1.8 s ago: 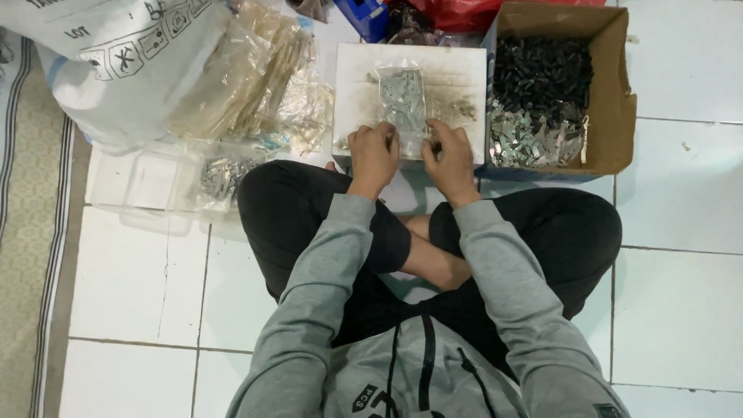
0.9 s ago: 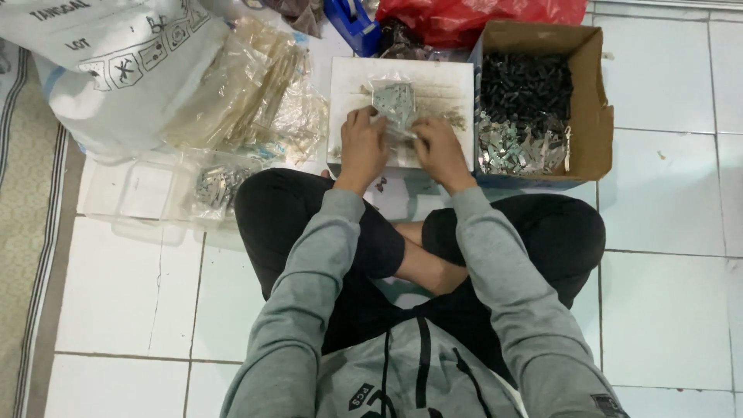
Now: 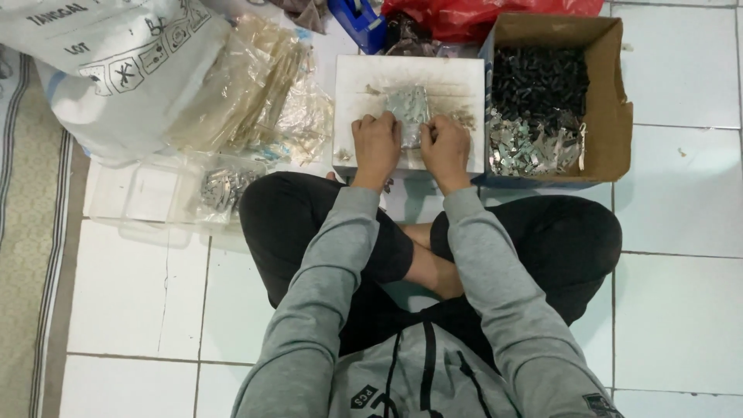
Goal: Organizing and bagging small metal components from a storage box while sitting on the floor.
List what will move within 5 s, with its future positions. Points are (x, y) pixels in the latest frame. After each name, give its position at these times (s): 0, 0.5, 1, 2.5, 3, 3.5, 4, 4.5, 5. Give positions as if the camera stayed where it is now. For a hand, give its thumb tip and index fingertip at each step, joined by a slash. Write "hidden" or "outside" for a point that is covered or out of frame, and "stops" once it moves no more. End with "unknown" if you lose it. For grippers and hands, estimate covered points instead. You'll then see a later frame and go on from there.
strip of clear tape: hidden hidden hidden (375, 23) (381, 19) (407, 36) (441, 58) (422, 109) (422, 114)
left hand: (398, 123)/(394, 126) (426, 155)/(422, 125) (448, 155)/(425, 116) (443, 146)/(426, 119) (443, 145)/(425, 114) (440, 142)/(425, 113) (455, 159)/(428, 116) (462, 161)/(436, 132) (460, 161)/(436, 132)
right hand: (424, 125)/(427, 135) (427, 125)/(433, 115) (413, 46)/(413, 42) (381, 19)/(381, 23) (385, 24)/(389, 20) (396, 39)/(401, 30) (445, 59)/(443, 56) (426, 118)/(426, 113) (425, 121)/(427, 117)

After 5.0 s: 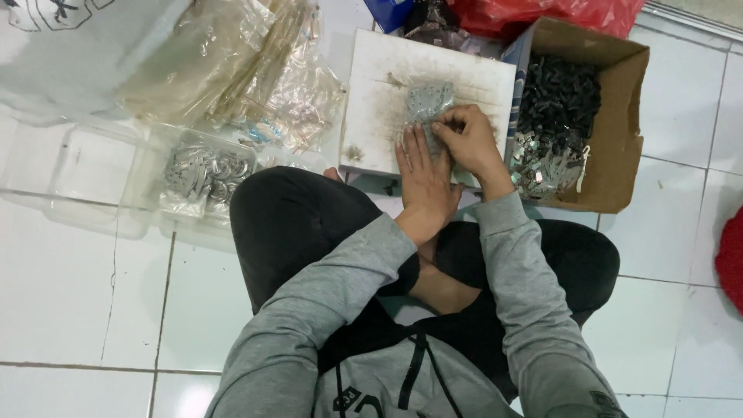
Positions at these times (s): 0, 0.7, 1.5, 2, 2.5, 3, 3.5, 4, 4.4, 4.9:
clear plastic bag of metal parts: (430, 108) (429, 108) (439, 112) (447, 130) (443, 135) (440, 128) (442, 128) (425, 115) (355, 96) (178, 161)
left hand: (463, 183)/(443, 145) (461, 182)/(442, 141) (444, 136)/(443, 134) (429, 81)/(414, 95) (418, 133)/(391, 97) (440, 144)/(441, 108) (434, 147)/(436, 108) (402, 110)/(401, 111) (330, 104)/(303, 71) (192, 186)/(123, 174)
right hand: (435, 130)/(437, 125) (432, 125)/(435, 117) (466, 134)/(455, 89) (468, 124)/(475, 109) (474, 130)/(491, 106) (430, 153)/(450, 115) (434, 149)/(455, 113) (443, 111)/(449, 110) (376, 88)/(375, 85) (210, 121)/(204, 94)

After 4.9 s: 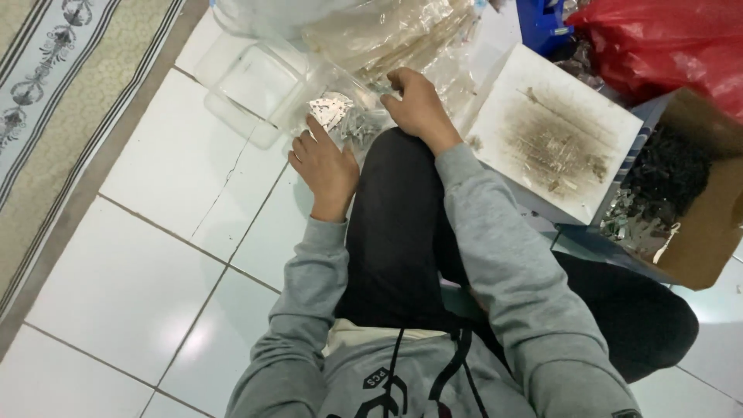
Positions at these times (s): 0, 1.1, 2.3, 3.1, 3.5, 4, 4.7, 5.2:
small bunch of flat metal blades: hidden hidden hidden hidden hidden hidden (649, 237) (550, 163)
left hand: (347, 147)/(308, 117) (553, 201)/(545, 158) (622, 275)/(617, 272) (610, 272)/(623, 267) (608, 271)/(620, 262) (645, 275)/(646, 260) (642, 244)/(645, 227) (540, 163)/(540, 150)
right hand: (387, 100)/(391, 79) (496, 218)/(518, 178) (618, 275)/(622, 276) (618, 271)/(612, 271) (607, 266)/(601, 267) (605, 270)/(600, 270) (640, 248)/(638, 247) (553, 184)/(562, 168)

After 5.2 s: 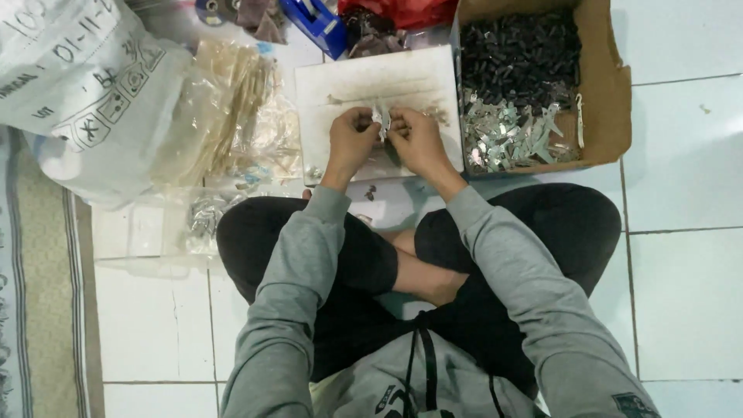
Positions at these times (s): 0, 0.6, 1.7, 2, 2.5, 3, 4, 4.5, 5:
small bunch of flat metal blades: (381, 120) hidden (400, 127) stops
bunch of flat metal blades: hidden hidden hidden hidden hidden (552, 138) (528, 125) (513, 122) (481, 96)
left hand: (378, 124)/(374, 113) (387, 137)/(378, 102) (530, 151)/(530, 144) (521, 145)/(522, 139) (526, 146)/(524, 143) (538, 142)/(537, 143) (519, 124)/(516, 129) (494, 124)/(496, 119) (471, 111)/(473, 99)
right hand: (391, 135)/(388, 117) (386, 149)/(388, 108) (539, 145)/(546, 137) (537, 148)/(549, 145) (546, 152)/(556, 145) (547, 158)/(550, 150) (532, 149)/(528, 136) (549, 148)/(549, 132) (482, 119)/(481, 101)

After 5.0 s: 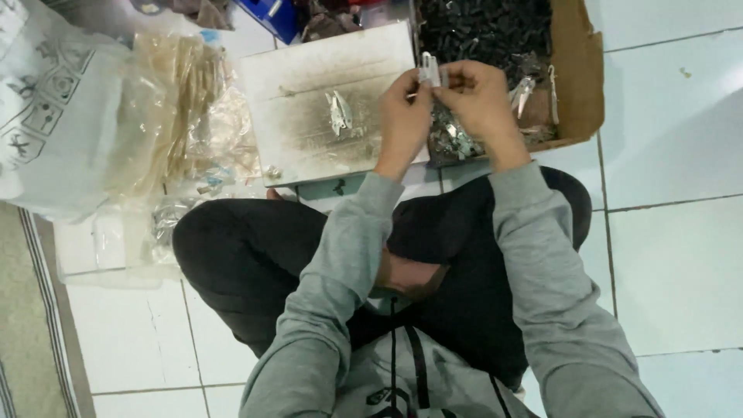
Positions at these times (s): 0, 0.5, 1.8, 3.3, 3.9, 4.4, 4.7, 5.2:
bunch of flat metal blades: (431, 72) (318, 99) (356, 121) stops
bunch of flat metal blades: hidden hidden hidden hidden (495, 77) (471, 85) (475, 86) (455, 80)
left hand: (425, 88)/(427, 73) (315, 108)/(305, 102) (519, 103)/(507, 97) (508, 102)/(509, 99) (486, 88)/(492, 73) (466, 91)/(474, 77) (471, 96)/(480, 80) (454, 94)/(453, 70)
right hand: (439, 95)/(437, 74) (331, 108)/(335, 93) (544, 113)/(537, 97) (527, 133)/(527, 136) (526, 126)/(530, 120) (510, 121)/(502, 112) (519, 120)/(522, 106) (500, 120)/(501, 110)

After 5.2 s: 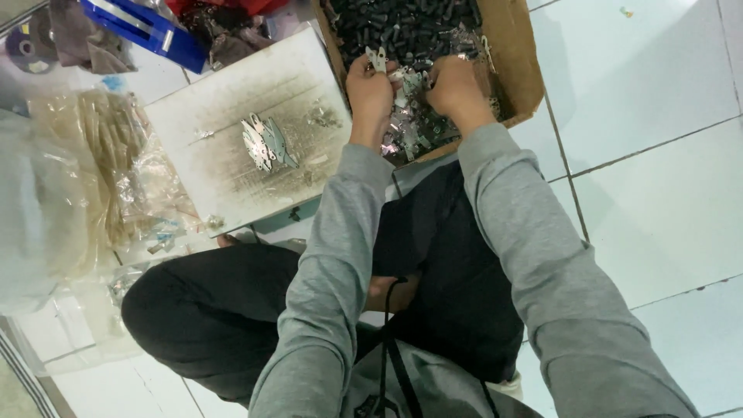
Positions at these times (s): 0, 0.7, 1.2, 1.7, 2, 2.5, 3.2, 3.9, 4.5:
bunch of flat metal blades: (378, 63) (382, 60) (379, 58) (290, 88) (240, 125) (217, 132) (250, 138) stops
left hand: (381, 79)/(374, 52) (383, 73)/(379, 51) (381, 70)/(370, 48) (292, 100)/(270, 73) (237, 135)/(231, 127) (244, 143)/(205, 118) (395, 126)/(405, 107) (426, 124)/(430, 93) (421, 102)/(424, 101)
right hand: (435, 95)/(434, 84) (434, 90)/(435, 85) (429, 75)/(431, 67) (315, 97)/(312, 88) (260, 120)/(259, 108) (268, 157)/(220, 118) (504, 88)/(498, 69) (477, 114)/(473, 94) (473, 102)/(468, 95)

